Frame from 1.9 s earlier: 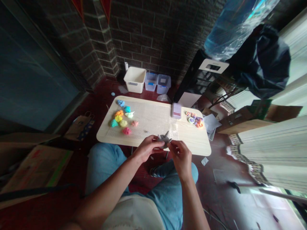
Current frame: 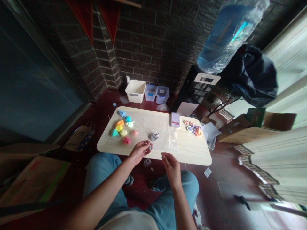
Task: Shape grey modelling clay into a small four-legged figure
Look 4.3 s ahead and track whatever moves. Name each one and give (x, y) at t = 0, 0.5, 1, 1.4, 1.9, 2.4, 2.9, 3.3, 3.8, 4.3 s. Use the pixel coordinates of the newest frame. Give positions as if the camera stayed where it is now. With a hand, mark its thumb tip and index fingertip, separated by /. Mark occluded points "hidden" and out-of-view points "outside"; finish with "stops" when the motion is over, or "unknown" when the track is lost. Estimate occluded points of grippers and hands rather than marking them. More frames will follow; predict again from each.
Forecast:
small grey clay piece: (151, 146) (141, 154) hidden hidden hidden hidden (135, 147) (141, 147) (169, 149) (169, 149)
left hand: (150, 142)/(150, 142) (143, 141)/(151, 142) (135, 139)/(150, 130) (133, 139)/(150, 129) (129, 137)/(149, 127) (135, 139)/(150, 129) (130, 133)/(144, 127) (129, 133)/(146, 130) (149, 137)/(148, 139) (167, 156)/(168, 148)
right hand: (163, 155)/(161, 155) (144, 157)/(143, 154) (142, 145)/(149, 127) (146, 142)/(154, 123) (138, 140)/(148, 121) (143, 139)/(152, 121) (149, 143)/(146, 139) (140, 152)/(139, 151) (169, 151)/(166, 149) (169, 151)/(167, 153)

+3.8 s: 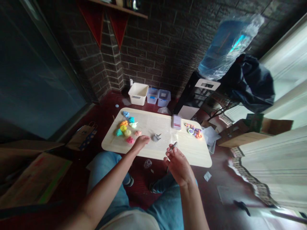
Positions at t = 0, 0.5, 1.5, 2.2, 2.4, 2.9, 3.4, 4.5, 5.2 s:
grey clay figure: (156, 137) (156, 137) (156, 137) (157, 136) (156, 137) (161, 138) (165, 144) (164, 150) (162, 154)
small grey clay piece: (174, 146) (174, 146) (170, 150) (178, 151) (179, 150) (180, 148) (174, 149) hidden hidden
left hand: (154, 136)/(153, 139) (172, 152)/(173, 146) (167, 147)/(167, 149) (157, 135)/(157, 133) (158, 135)/(157, 133) (162, 139)/(161, 137) (169, 151)/(162, 141) (166, 159)/(161, 144) (162, 163)/(161, 149)
right hand: (174, 147)/(171, 146) (174, 147)/(172, 149) (171, 151)/(169, 149) (180, 149)/(178, 148) (182, 150)/(180, 149) (181, 147)/(181, 148) (173, 149)/(172, 147) (171, 155)/(171, 148) (166, 161)/(166, 159)

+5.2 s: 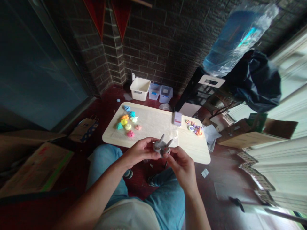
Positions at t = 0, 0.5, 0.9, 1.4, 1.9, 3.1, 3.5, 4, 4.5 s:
grey clay figure: (161, 147) (161, 146) (156, 143) (156, 145) (156, 147) (158, 149) (155, 147) stops
left hand: (161, 156)/(161, 143) (160, 155)/(159, 142) (158, 152)/(152, 137) (159, 157)/(156, 137) (158, 156)/(157, 138) (158, 159)/(158, 140) (157, 159)/(156, 138) (157, 161)/(156, 139) (153, 164)/(156, 143)

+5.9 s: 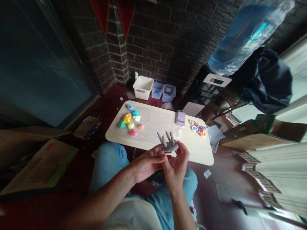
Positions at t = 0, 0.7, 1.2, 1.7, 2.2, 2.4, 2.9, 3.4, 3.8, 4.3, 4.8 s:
grey clay figure: (168, 145) (162, 157) (160, 157) (159, 155) (176, 153) (175, 154) (171, 155) (171, 158) (171, 159) (171, 162) (173, 161)
left hand: (165, 154)/(170, 145) (156, 141)/(164, 150) (157, 143)/(163, 152) (157, 145)/(164, 151) (163, 146)/(164, 150) (165, 149)/(165, 152) (167, 154)/(166, 151) (164, 154)/(166, 153) (165, 158)/(166, 157) (165, 157)/(166, 158) (165, 158)/(166, 150)
right hand: (164, 153)/(177, 142) (162, 165)/(158, 145) (161, 165)/(154, 145) (159, 166)/(155, 145) (180, 162)/(176, 146) (180, 164)/(175, 147) (177, 164)/(171, 149) (176, 168)/(172, 151) (175, 171)/(170, 152) (174, 177)/(171, 154) (177, 173)/(175, 151)

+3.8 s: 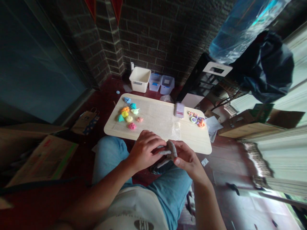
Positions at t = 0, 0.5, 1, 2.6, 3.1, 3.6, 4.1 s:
grey clay figure: (171, 150) (171, 154) (173, 152) (189, 113) stops
left hand: (165, 149)/(166, 148) (165, 149)/(166, 149) (165, 149)/(166, 142) (150, 142)/(155, 135) (150, 142)/(155, 135) (149, 141)/(154, 135) (151, 143)/(156, 137)
right hand: (175, 161)/(170, 144) (175, 167)/(171, 145) (178, 163)/(175, 142) (189, 113)/(190, 112) unknown

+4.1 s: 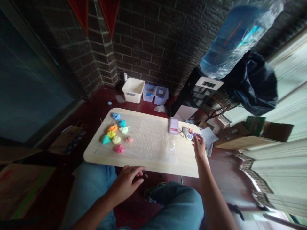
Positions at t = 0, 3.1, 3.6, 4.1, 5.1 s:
bright pink clay lump: (119, 149) (119, 149) (119, 149) (130, 145) (154, 168)
left hand: (139, 179)/(146, 170) (133, 143)/(132, 137) (125, 144)/(125, 139) (129, 155)/(131, 146) (146, 181)/(158, 159)

